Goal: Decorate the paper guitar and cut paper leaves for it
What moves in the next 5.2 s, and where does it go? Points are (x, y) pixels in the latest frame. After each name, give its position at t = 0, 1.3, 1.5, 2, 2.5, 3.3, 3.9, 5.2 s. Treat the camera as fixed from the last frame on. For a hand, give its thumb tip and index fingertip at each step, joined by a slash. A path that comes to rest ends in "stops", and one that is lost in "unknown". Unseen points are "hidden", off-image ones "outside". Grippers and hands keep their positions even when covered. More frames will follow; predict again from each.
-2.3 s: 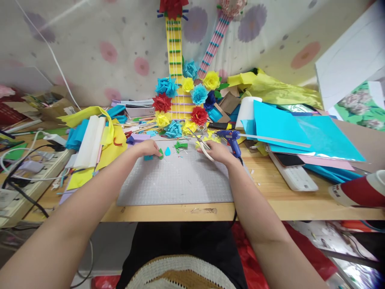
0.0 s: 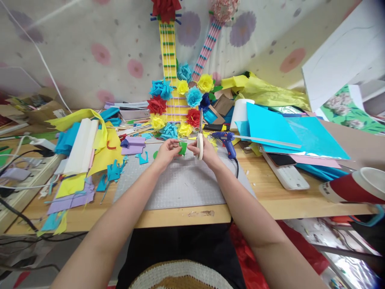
white-handled scissors: (200, 140) (197, 143) (197, 141) (185, 156) (187, 155) stops
green paper piece: (183, 148) (178, 145) (174, 143) (164, 139) (166, 140) (165, 140) (166, 140) (171, 143)
left hand: (184, 148)/(179, 143) (182, 148)/(179, 150) (176, 144)/(173, 146) (166, 143)/(161, 142) (172, 144)/(166, 143) (170, 142)/(165, 143) (170, 142)/(166, 145) (173, 145)/(170, 146)
right hand: (187, 146)/(195, 144) (184, 154)/(189, 148) (187, 147)/(192, 145) (181, 164)/(189, 159) (182, 163)/(189, 160) (185, 163)/(190, 162) stops

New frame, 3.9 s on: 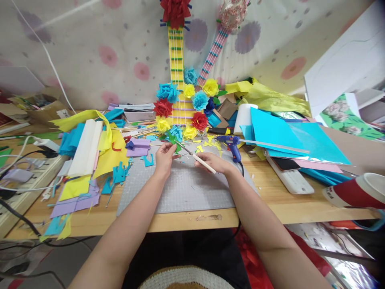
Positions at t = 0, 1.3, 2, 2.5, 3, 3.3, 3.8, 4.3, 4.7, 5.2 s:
white-handled scissors: (196, 157) (196, 158) (200, 157) (199, 158) (199, 158) (200, 159) (200, 159) (201, 159) (202, 159) (202, 149)
green paper piece: (174, 142) (179, 146) (181, 145) (184, 147) (184, 148) (184, 149) (183, 149) (182, 149) stops
left hand: (178, 144)/(174, 147) (181, 147)/(177, 148) (176, 145)/(170, 145) (182, 146)/(178, 148) (183, 147)/(179, 149) (181, 147)/(178, 148) (180, 147)/(178, 148) (179, 146)/(177, 148) (179, 146)/(176, 148) (182, 152)/(179, 148)
right hand: (192, 164)/(198, 165) (194, 165)/(200, 165) (198, 164)/(203, 163) (196, 167)/(201, 164) (196, 167)/(202, 164) (196, 167)/(203, 165) (197, 167)/(204, 165) (197, 167)/(204, 166) (199, 168)/(204, 166) (196, 154)/(201, 157)

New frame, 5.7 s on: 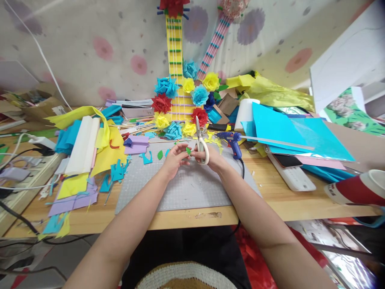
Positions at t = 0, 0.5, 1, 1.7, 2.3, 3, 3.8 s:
white-handled scissors: (200, 143) (199, 146) (195, 157) (195, 157) (197, 156) (198, 153) (194, 155)
green paper piece: (188, 150) (185, 149) (180, 146) stops
left hand: (190, 153)/(187, 147) (188, 149)/(183, 149) (181, 145)/(178, 145) (181, 146)/(179, 145) (181, 147)/(178, 146) stops
right hand: (191, 152)/(195, 152) (190, 153)/(197, 151) (191, 168)/(198, 161) (190, 167)/(198, 160) (193, 165)/(200, 160) (193, 162)/(199, 156) (190, 163)/(197, 156)

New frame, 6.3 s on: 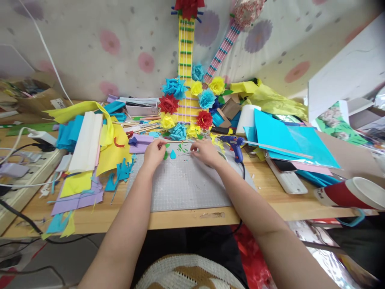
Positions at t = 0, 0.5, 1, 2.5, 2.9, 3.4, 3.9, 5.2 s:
blue hot glue gun: (235, 144) (235, 144) (235, 144) (208, 146) (203, 153) (205, 152) (206, 151) (199, 156)
green paper piece: (167, 145) (178, 155) (184, 150) (169, 155) (173, 157) (176, 159) (170, 160) (174, 159)
small yellow paper scrap: hidden hidden hidden hidden hidden (183, 167) (179, 175) (179, 175)
left hand: (164, 147)/(166, 145) (178, 160)/(179, 155) (181, 145)/(182, 146) (169, 157)/(170, 158) (172, 153)/(171, 156) (176, 155)/(175, 158) (168, 154)/(168, 155) (173, 159)/(172, 163)
right hand: (193, 151)/(192, 151) (191, 154)/(191, 154) (191, 150)/(189, 151) (202, 149)/(200, 156) (199, 158)/(197, 164) (201, 156)/(198, 160) (201, 154)/(201, 158) (195, 160)/(198, 166)

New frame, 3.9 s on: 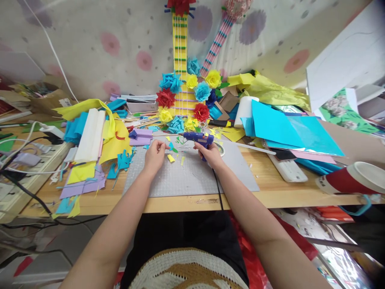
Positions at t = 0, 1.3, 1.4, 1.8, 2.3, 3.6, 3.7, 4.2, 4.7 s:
blue hot glue gun: (201, 140) (194, 145) (194, 145) (194, 145) (194, 145) (228, 128) (233, 126) (235, 134) (233, 135)
green paper piece: (167, 150) (171, 149) (171, 149) (171, 149) (171, 149) (169, 149) (169, 149) (181, 154) (163, 146)
small yellow paper scrap: (171, 159) (171, 159) (171, 159) (171, 159) (171, 159) (171, 159) (171, 159) (184, 159) (170, 156)
left hand: (165, 144)/(165, 146) (170, 150)/(169, 153) (170, 150)/(169, 153) (170, 149)/(169, 153) (170, 149)/(169, 153) (169, 148)/(168, 150) (170, 149)/(170, 152) (181, 153)/(181, 156) (161, 141)/(161, 143)
right hand: (196, 143)/(196, 148) (190, 150)/(194, 156) (190, 149)/(193, 155) (190, 149)/(195, 156) (190, 150)/(193, 155) (221, 130)/(220, 136) (226, 130)/(227, 133) (228, 136)/(232, 138) (227, 139)/(237, 137)

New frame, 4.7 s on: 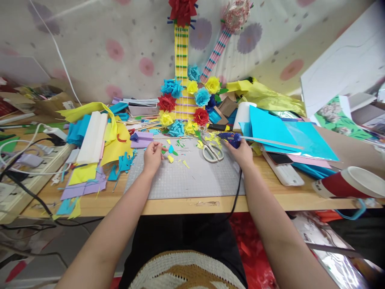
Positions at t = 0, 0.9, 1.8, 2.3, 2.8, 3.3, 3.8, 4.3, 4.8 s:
green paper piece: (164, 149) (161, 149) (160, 148) (163, 148) (170, 153) (176, 154) stops
green paper leaf: (175, 153) (175, 153) (175, 153) (177, 150) (183, 150) (181, 150) stops
small yellow paper scrap: (170, 159) (187, 157) hidden hidden hidden hidden hidden hidden hidden
left hand: (162, 143)/(161, 146) (159, 143)/(159, 145) (159, 145)/(159, 147) (162, 145)/(162, 148) (171, 149)/(169, 150) (177, 157)/(175, 157) stops
right hand: (226, 143)/(236, 141) (190, 165)/(185, 165) (175, 154)/(176, 152) (176, 153)/(178, 149) (184, 149)/(186, 148) (181, 151)/(184, 150) stops

